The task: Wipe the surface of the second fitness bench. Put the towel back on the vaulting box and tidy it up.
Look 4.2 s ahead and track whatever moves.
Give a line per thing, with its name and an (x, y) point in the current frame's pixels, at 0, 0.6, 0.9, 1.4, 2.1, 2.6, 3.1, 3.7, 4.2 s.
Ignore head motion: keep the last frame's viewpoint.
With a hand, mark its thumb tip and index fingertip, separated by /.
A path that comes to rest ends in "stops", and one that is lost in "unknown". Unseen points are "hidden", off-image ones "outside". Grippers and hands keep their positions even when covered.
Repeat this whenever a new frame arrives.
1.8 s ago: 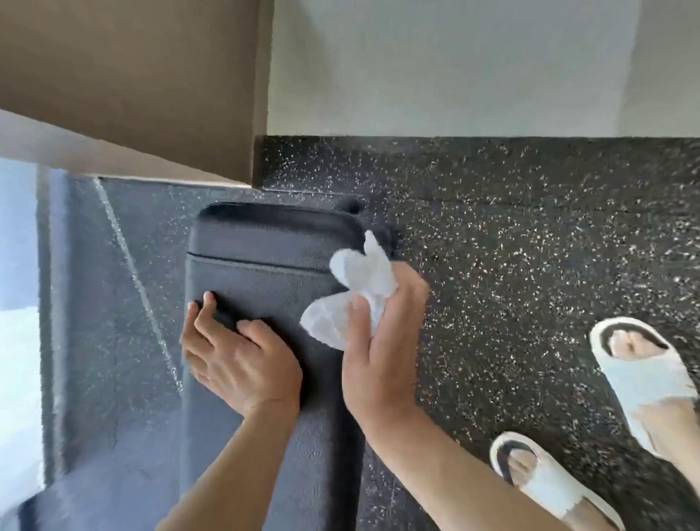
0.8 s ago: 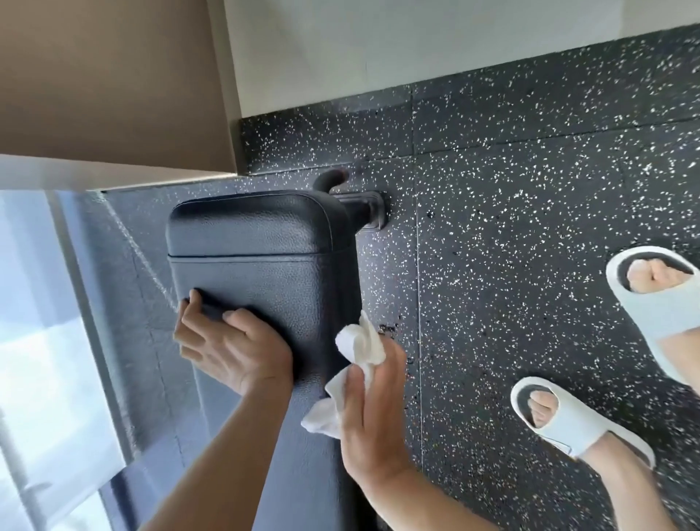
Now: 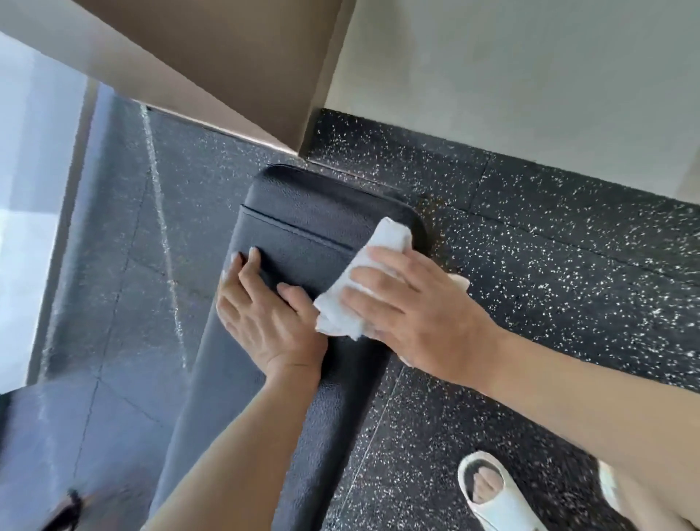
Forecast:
white towel: (366, 279) (274, 233) (316, 250) (315, 237) (376, 327) hidden hidden hidden hidden
left hand: (284, 289)/(254, 257) (283, 287)/(260, 268) (285, 283)/(257, 257) (282, 287)/(257, 266) (248, 390)/(224, 333) unknown
right hand: (367, 311)/(353, 279) (266, 244)/(260, 229) (309, 250)/(292, 238) (311, 247)/(294, 233) (374, 304)/(366, 269) unknown

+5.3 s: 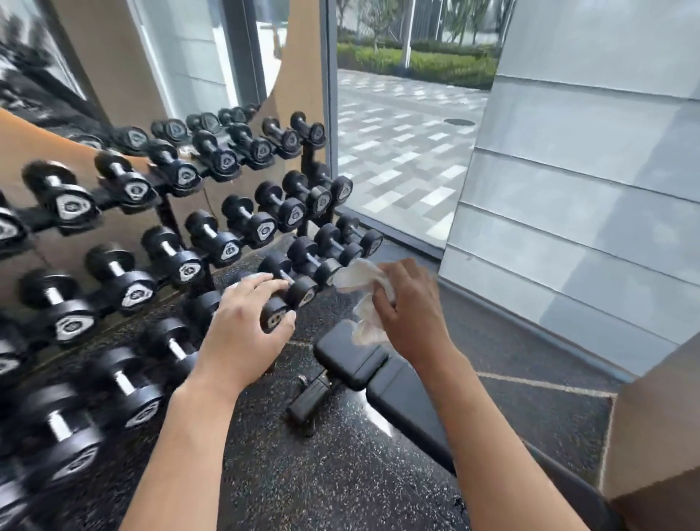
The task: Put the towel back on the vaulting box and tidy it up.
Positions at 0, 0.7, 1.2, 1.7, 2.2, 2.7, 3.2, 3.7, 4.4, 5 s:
white towel: (366, 298) (118, 294) (31, 286) outside outside outside outside outside outside outside
left hand: (290, 315)/(285, 287) (31, 345)/(14, 319) outside outside outside outside outside outside outside outside
right hand: (375, 285)/(378, 272) (116, 276)/(122, 265) (30, 270)/(27, 262) outside outside outside outside outside outside outside

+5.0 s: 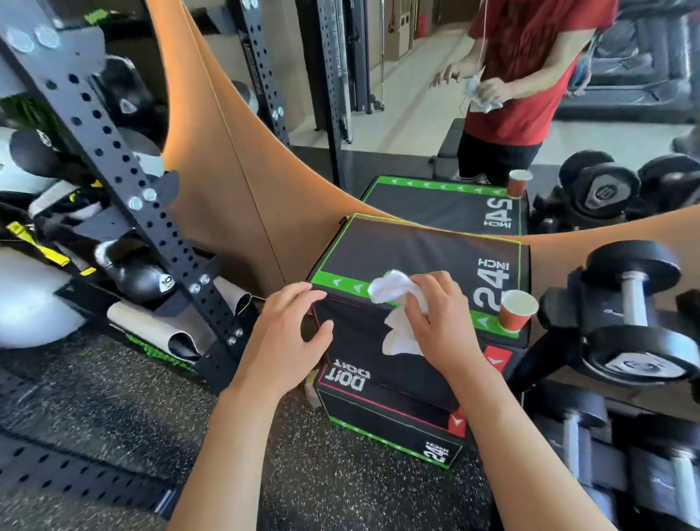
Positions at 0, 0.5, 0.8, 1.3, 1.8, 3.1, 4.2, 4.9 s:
white towel: (399, 311) (420, 257) (407, 239) (399, 240) (403, 264) (387, 270) (399, 275) (408, 261)
left hand: (326, 320)/(324, 293) (360, 258)/(361, 240) (358, 232)/(360, 216) (363, 231)/(367, 220) (381, 246)/(385, 238) (346, 260)/(351, 260) (397, 293)/(401, 286) (376, 234)/(376, 235)
right hand: (412, 298)/(408, 287) (431, 245)/(429, 243) (416, 232)/(416, 227) (406, 238)/(410, 230) (420, 261)/(426, 253) (420, 284)/(425, 274) (436, 279)/(434, 278) (447, 266)/(443, 263)

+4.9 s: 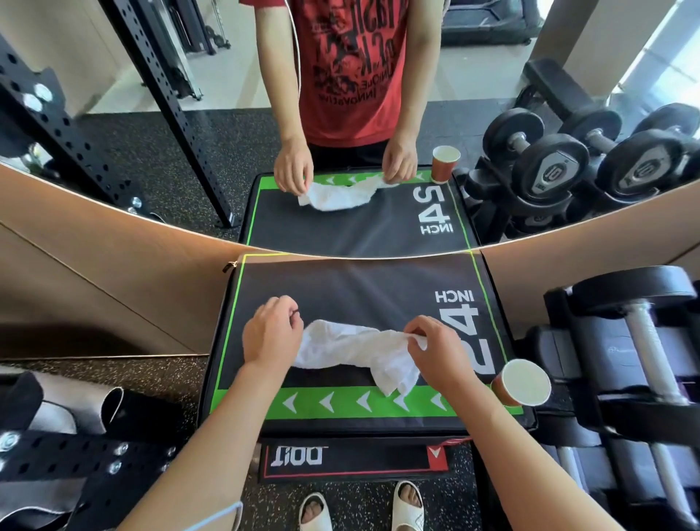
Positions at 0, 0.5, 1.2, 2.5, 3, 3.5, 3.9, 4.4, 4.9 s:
white towel: (359, 350) (355, 346) (369, 382) (361, 367) (358, 365) (350, 382) (356, 393) (354, 341) (351, 341)
left hand: (294, 314)/(294, 314) (314, 375)/(327, 362) (332, 375)/(341, 364) (340, 405)/(338, 387) (321, 395)/(324, 377) (310, 411)/(313, 414) (317, 366)/(318, 345) (294, 295)/(294, 276) (323, 422)/(322, 410)
right hand: (413, 339)/(407, 337) (386, 394)/(383, 378) (418, 360)/(409, 341) (413, 378)/(414, 361) (408, 367)/(419, 341) (421, 422)/(411, 419) (403, 353)/(404, 336) (407, 315)/(411, 287) (425, 408)/(410, 394)

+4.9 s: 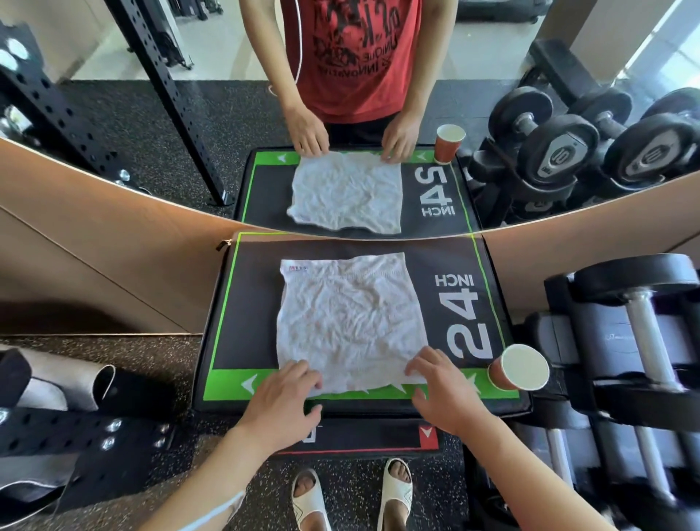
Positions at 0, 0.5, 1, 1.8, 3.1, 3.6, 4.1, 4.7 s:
white towel: (350, 323) (350, 340) (348, 317) (341, 302) (362, 329) (360, 340) (362, 313) (366, 305)
left hand: (320, 403)/(319, 391) (298, 410)/(304, 411) (285, 316)/(299, 306) (290, 319)/(304, 308) (350, 414)/(350, 391) (333, 438)/(343, 424) (337, 321)/(347, 309) (339, 286)/(345, 280)
right hand: (423, 390)/(408, 377) (431, 406)/(424, 401) (417, 311)/(412, 306) (393, 317)/(381, 306) (378, 416)/(367, 392) (398, 435)/(384, 422) (394, 322)/(385, 312) (397, 283)/(391, 273)

